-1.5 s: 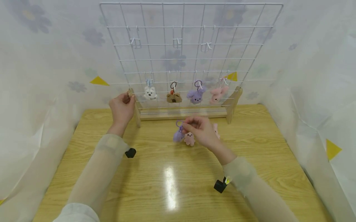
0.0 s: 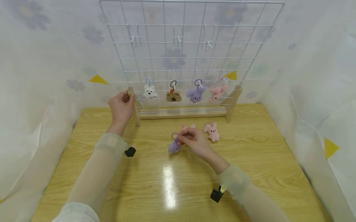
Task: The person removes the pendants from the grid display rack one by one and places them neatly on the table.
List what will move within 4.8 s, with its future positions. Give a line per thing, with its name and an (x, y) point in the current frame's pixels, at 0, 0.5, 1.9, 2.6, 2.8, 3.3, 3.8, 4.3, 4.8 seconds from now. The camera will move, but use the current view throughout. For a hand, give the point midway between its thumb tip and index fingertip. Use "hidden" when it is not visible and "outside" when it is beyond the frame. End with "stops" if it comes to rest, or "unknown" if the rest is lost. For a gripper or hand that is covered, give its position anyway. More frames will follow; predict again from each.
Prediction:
right hand: (179, 137) (178, 134) (178, 126) (189, 119) (199, 113) (216, 97) (225, 85) (226, 83) (225, 81)

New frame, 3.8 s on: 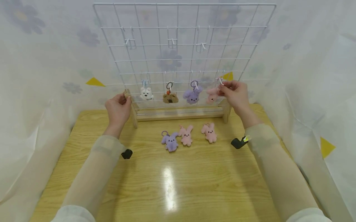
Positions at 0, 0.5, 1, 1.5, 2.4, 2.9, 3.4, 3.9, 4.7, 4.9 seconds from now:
pink plush bunny keychain: (212, 95) (212, 95) (213, 95) (212, 95) (212, 96) (214, 96) (214, 96) (216, 98) (215, 103) (212, 108)
right hand: (221, 86) (222, 83) (221, 82) (220, 82) (221, 83) (222, 82) (223, 81) (226, 84) (225, 89) (221, 93)

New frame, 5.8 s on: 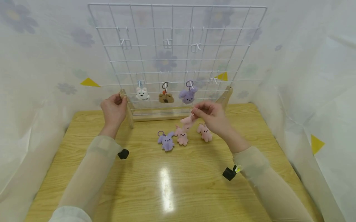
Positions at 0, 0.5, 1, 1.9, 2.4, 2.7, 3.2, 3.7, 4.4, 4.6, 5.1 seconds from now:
pink plush bunny keychain: (187, 122) (174, 131) (161, 137) (148, 147) (147, 147) (147, 146) (146, 144) stops
right hand: (194, 111) (179, 118) (164, 125) (148, 137) (147, 136) (147, 133) (146, 131) (159, 123) (188, 98) (192, 92) (193, 87)

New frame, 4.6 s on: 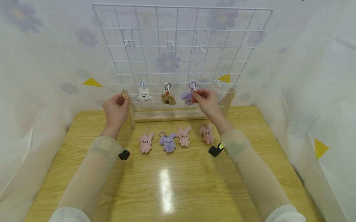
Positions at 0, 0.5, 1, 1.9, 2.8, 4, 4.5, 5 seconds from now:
purple plush bunny keychain: (189, 98) (189, 99) (188, 99) (190, 101) (193, 107) (207, 128) (213, 137) (217, 146)
right hand: (194, 94) (196, 88) (196, 88) (198, 88) (202, 94) (217, 118) (223, 129) (227, 139)

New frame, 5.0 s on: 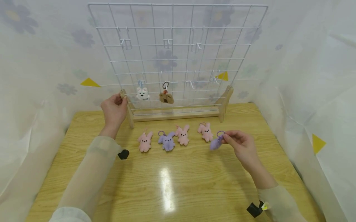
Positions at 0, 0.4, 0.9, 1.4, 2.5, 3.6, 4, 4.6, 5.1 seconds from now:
purple plush bunny keychain: (216, 143) (218, 150) (219, 157) (220, 161) (214, 152) (208, 153) stops
right hand: (226, 136) (227, 143) (228, 150) (229, 154) (218, 141) (207, 127) (198, 117) (186, 106) (176, 98)

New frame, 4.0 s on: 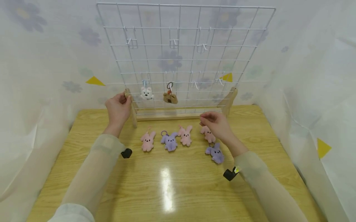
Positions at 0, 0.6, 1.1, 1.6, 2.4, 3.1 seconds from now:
right hand: (202, 118) (189, 106) (180, 99) (173, 90) (172, 87) (174, 87)

